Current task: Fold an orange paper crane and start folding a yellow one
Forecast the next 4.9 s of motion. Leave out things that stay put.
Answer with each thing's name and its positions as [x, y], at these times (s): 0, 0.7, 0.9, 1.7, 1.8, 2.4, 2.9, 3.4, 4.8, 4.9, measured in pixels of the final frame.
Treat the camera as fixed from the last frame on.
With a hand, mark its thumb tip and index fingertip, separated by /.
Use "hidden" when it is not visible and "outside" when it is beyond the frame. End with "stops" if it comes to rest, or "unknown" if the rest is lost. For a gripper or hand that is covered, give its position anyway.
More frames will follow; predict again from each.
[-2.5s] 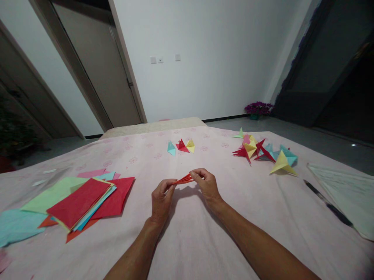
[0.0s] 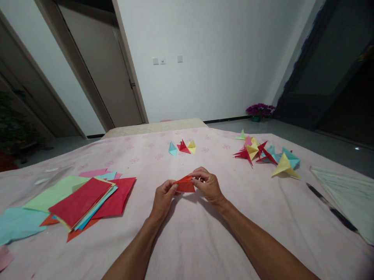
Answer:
orange folded paper: [185, 185] [187, 187] [187, 188] [181, 181] [182, 182] [181, 179] [181, 178] [181, 178] [190, 196] [190, 196]
left hand: [178, 184]/[180, 186] [181, 186]/[181, 190] [181, 186]/[181, 190] [177, 181]/[178, 184] [178, 182]/[179, 186] [180, 182]/[180, 183] [182, 184]/[181, 183] [183, 185]/[184, 182] [187, 190]/[188, 197] [187, 191]/[188, 198]
right hand: [191, 179]/[188, 177] [192, 179]/[188, 176] [193, 176]/[190, 175] [188, 184]/[185, 186] [188, 184]/[186, 186] [188, 185]/[187, 185] [188, 186]/[183, 184] [187, 185]/[186, 183] [188, 179]/[188, 183] [188, 179]/[189, 183]

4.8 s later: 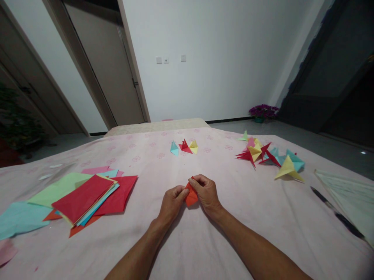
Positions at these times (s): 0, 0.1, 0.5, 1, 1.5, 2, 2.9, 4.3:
orange folded paper: [192, 196] [192, 196] [189, 191] [181, 182] [181, 182] [181, 181] [184, 182] [186, 180]
left hand: [188, 190]/[189, 197] [189, 191]/[190, 198] [186, 188]/[186, 196] [178, 181]/[182, 184] [178, 180]/[182, 179] [178, 180]/[182, 179] [180, 183]/[184, 182] [180, 184]/[182, 182]
right hand: [190, 179]/[190, 183] [190, 178]/[191, 182] [193, 175]/[189, 179] [186, 185]/[182, 183] [186, 183]/[182, 184] [185, 189]/[182, 184] [188, 183]/[186, 175] [191, 182]/[187, 178]

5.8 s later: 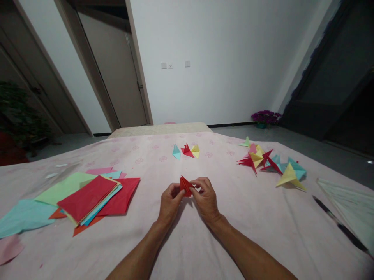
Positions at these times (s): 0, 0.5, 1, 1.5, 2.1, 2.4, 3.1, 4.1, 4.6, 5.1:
orange folded paper: [186, 186] [185, 188] [184, 185] [189, 184] [188, 185] [186, 186] [190, 184] [192, 198] [184, 192] [184, 193]
left hand: [186, 190]/[185, 188] [185, 191]/[185, 189] [185, 191]/[184, 189] [183, 187]/[186, 185] [184, 187]/[183, 182] [185, 187]/[184, 188] [188, 190]/[189, 187] [194, 198]/[191, 198] [182, 188]/[180, 190] [178, 191]/[182, 186]
right hand: [192, 188]/[190, 185] [193, 189]/[189, 188] [189, 192]/[188, 191] [191, 191]/[190, 182] [189, 188]/[192, 179] [187, 191]/[190, 178] [188, 188]/[190, 180] [193, 183]/[194, 187] [194, 184]/[196, 190] [194, 187]/[196, 191]

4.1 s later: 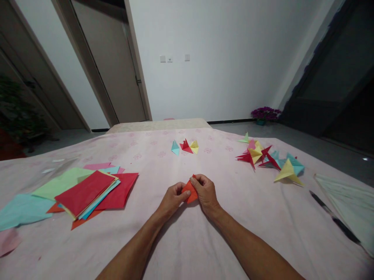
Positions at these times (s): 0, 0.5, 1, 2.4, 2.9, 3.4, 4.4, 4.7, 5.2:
orange folded paper: [191, 192] [183, 187] [182, 187] [180, 187] stops
left hand: [193, 192]/[190, 193] [181, 183]/[179, 184] [177, 186]/[180, 181] [174, 189]/[178, 185] [174, 188]/[178, 185] [173, 187]/[177, 183] [173, 184]/[174, 183] [173, 183]/[171, 183] [173, 183]/[174, 182]
right hand: [191, 178]/[192, 182] [192, 179]/[194, 185] [193, 182]/[194, 186] [190, 187]/[190, 191] [187, 185]/[180, 182] [188, 183]/[182, 183] [184, 181]/[185, 182] [184, 181]/[187, 181] [183, 181]/[183, 182]

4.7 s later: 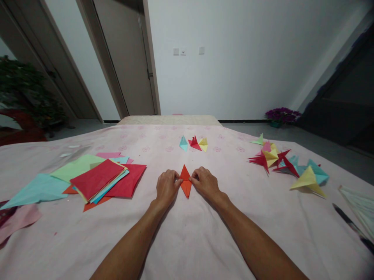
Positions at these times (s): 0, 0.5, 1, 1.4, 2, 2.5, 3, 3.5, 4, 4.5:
left hand: [181, 179]/[178, 179] [180, 179]/[182, 178] [183, 183]/[186, 178] [183, 183]/[183, 173] [182, 182]/[182, 171] [182, 181]/[181, 172] [182, 181]/[182, 171] stops
right hand: [191, 179]/[194, 179] [191, 179]/[191, 179] [190, 179]/[190, 179] [190, 179]/[187, 174] [190, 178]/[186, 170] stops

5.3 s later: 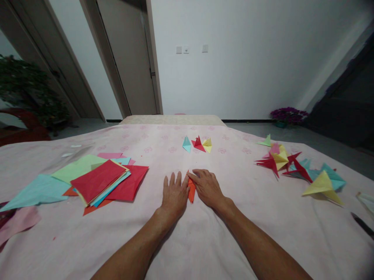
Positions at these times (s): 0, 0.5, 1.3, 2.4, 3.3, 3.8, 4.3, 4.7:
right hand: [195, 181]/[188, 174] [196, 182]/[187, 173] [195, 179]/[188, 173] [193, 178]/[187, 173] [192, 178]/[185, 172] [195, 173]/[188, 169] [194, 181]/[188, 174] [193, 180]/[189, 172]

